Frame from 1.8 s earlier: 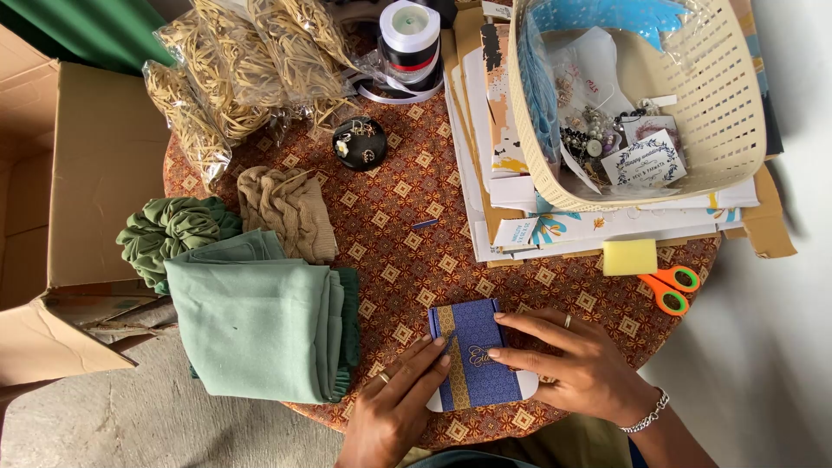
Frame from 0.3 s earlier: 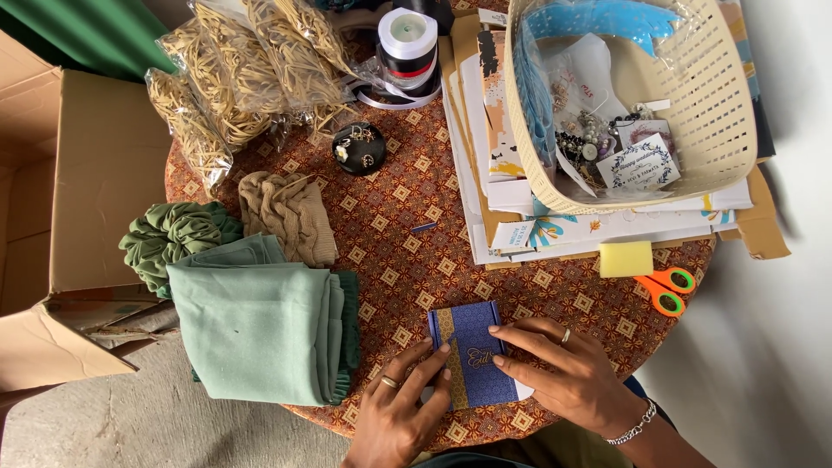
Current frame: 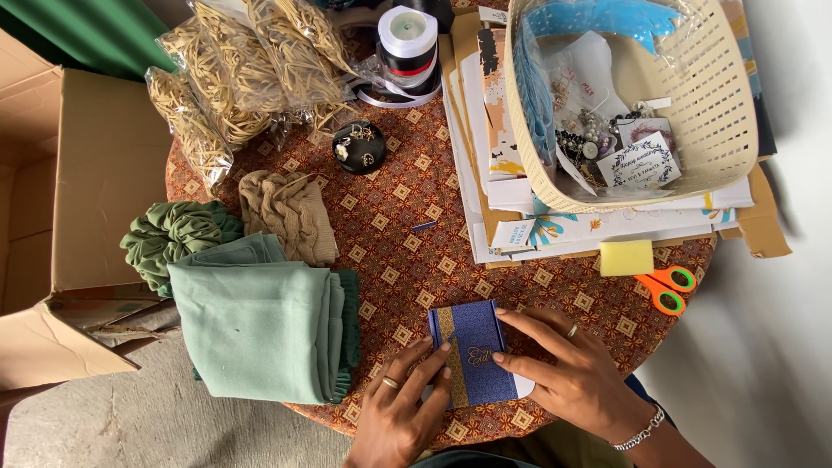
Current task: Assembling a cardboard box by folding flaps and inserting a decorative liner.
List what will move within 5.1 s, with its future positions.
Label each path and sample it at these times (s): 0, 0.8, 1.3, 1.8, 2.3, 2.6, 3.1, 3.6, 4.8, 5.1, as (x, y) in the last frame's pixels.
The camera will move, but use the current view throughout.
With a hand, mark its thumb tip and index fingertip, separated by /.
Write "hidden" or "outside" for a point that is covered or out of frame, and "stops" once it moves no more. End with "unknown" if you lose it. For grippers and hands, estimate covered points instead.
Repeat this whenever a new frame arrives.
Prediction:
small blue and gold Eid gift box: (473, 354) (472, 352) (471, 353) (472, 351) (477, 334) (477, 325) (472, 315) (471, 312) stops
left hand: (449, 380)/(447, 376) (438, 393)/(447, 368) (439, 391)/(446, 368) (436, 384)/(445, 365) (460, 371)/(450, 341) (459, 358)/(445, 325) (444, 338)/(432, 299) (438, 329)/(423, 288) (437, 323)/(422, 282) (438, 324)/(425, 280)
right hand: (509, 368)/(500, 357) (482, 404)/(497, 354) (526, 366)/(494, 353) (522, 370)/(500, 348) (513, 352)/(501, 324) (501, 336)/(494, 313) (506, 318)/(488, 285) (491, 334)/(495, 266) (522, 315)/(494, 268) (512, 305)/(484, 267)

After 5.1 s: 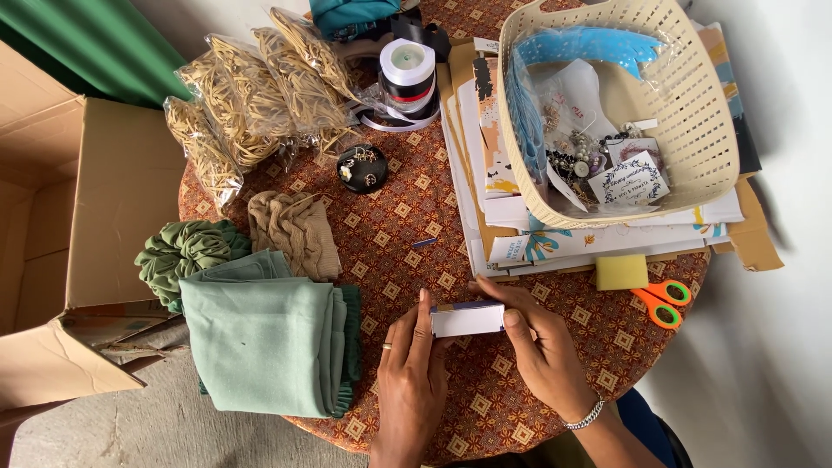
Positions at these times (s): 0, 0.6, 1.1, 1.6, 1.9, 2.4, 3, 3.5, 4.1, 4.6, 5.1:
left hand: (437, 336)/(423, 293) (439, 338)/(424, 295) (451, 335)/(432, 350) (449, 339)/(429, 339) (448, 338)/(424, 306) (443, 332)/(437, 298) stops
right hand: (506, 315)/(480, 280) (503, 317)/(476, 302) (505, 314)/(478, 299) stops

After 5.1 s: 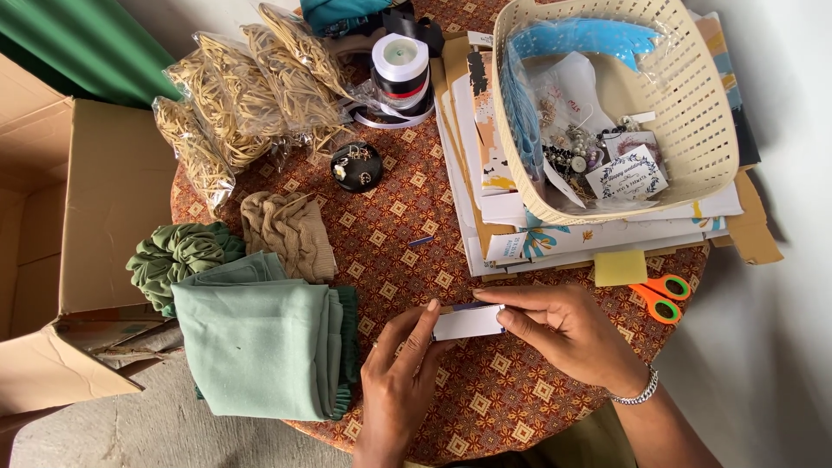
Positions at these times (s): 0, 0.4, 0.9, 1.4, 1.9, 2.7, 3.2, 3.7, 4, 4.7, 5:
left hand: (443, 339)/(433, 303) (443, 338)/(433, 301) (449, 343)/(426, 324) (443, 342)/(427, 319) (435, 335)/(435, 312) (432, 340)/(427, 320) (433, 336)/(435, 319) (428, 337)/(442, 327) stops
right hand: (498, 320)/(473, 295) (497, 321)/(477, 294) (497, 322)/(477, 296) (496, 320)/(476, 294) (498, 313)/(478, 290) (496, 323)/(475, 296) (495, 328)/(475, 300) (498, 333)/(481, 311) (498, 333)/(479, 312) (496, 343)/(481, 315) (494, 342)/(481, 317)

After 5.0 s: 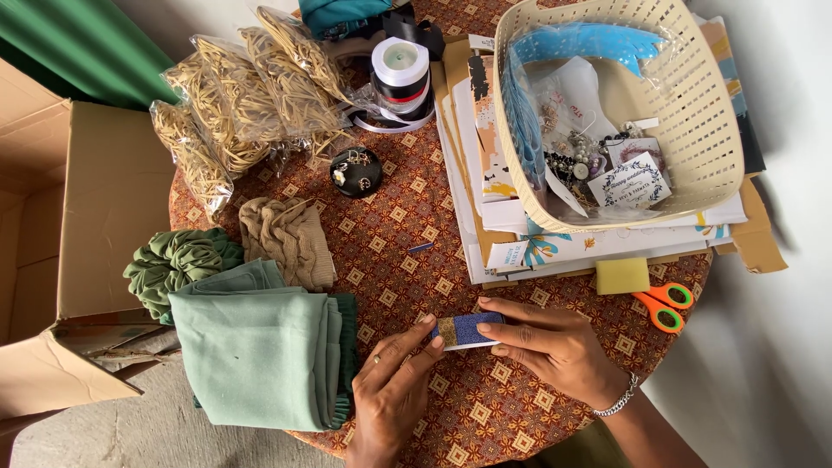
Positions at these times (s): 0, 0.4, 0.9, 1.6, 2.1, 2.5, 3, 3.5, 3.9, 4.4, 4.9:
small blue and gold Eid gift box: (468, 330) (469, 331) (470, 337) (469, 363) (476, 376) stops
left hand: (431, 348)/(441, 336) (428, 347)/(440, 337) (433, 355)/(443, 347) (460, 400)/(440, 364) (471, 422)/(456, 388) (465, 421)/(459, 380) stops
right hand: (496, 350)/(483, 326) (497, 351)/(485, 326) (498, 353)/(486, 333) (498, 404)/(494, 385) (502, 416)/(499, 377) (500, 416)/(489, 347) (503, 412)/(486, 362) stops

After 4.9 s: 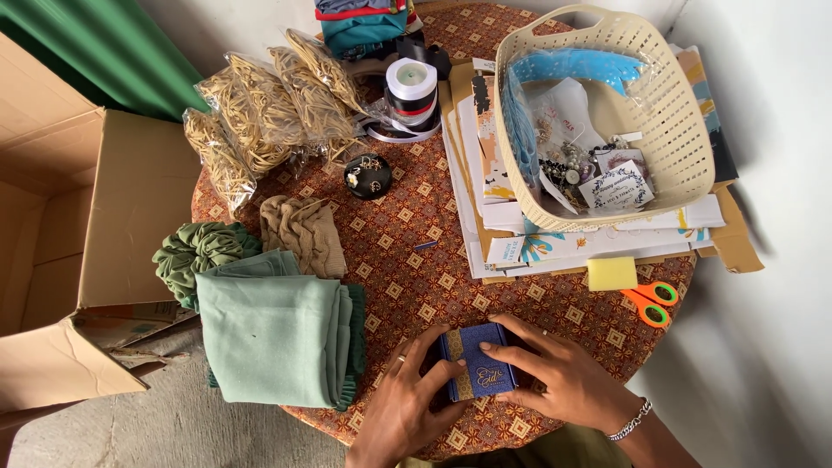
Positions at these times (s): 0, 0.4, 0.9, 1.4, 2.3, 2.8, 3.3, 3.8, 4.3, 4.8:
small blue and gold Eid gift box: (477, 361) (477, 361) (470, 353) (455, 312) (427, 300) (421, 282) (396, 253) (348, 214) (298, 185) (320, 187)
left hand: (468, 400)/(458, 365) (470, 400)/(459, 358) (466, 391)/(461, 337) (453, 347)/(428, 287) (440, 337)/(406, 281) (437, 341)/(405, 280) (434, 338)/(403, 281) stops
right hand: (500, 399)/(486, 350) (497, 400)/(482, 346) (484, 391)/(472, 342) (468, 349)/(453, 300) (451, 334)/(417, 282) (445, 318)/(406, 268) (418, 282)/(383, 241) (367, 245)/(331, 193) (317, 216)/(285, 164) (339, 215)/(312, 168)

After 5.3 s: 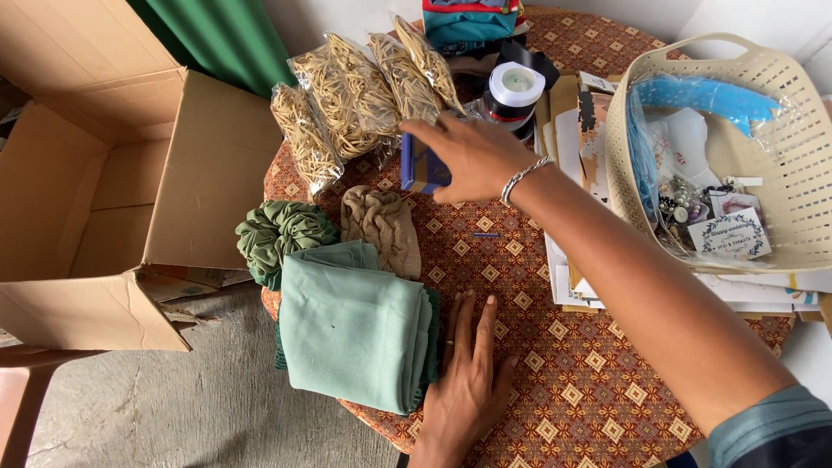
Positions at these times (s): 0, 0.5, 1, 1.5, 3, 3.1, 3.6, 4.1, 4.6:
small blue and gold Eid gift box: (425, 162) (510, 149) (498, 169) (495, 172) (513, 171) stops
left hand: (516, 357)/(489, 296) (517, 360)/(492, 298) (516, 357)/(493, 298) (516, 358)/(495, 299) (560, 351)/(543, 294) (566, 337)/(543, 279) (585, 311)/(570, 246) (583, 308)/(572, 244) (646, 310)/(592, 224)
right hand: (438, 203)/(404, 126) (528, 185)/(495, 115) (515, 200)/(492, 149) (505, 206)/(489, 147) (656, 248)/(678, 203) (767, 245)/(797, 201) (823, 304)/outside (773, 310)/(824, 267) (808, 296)/outside

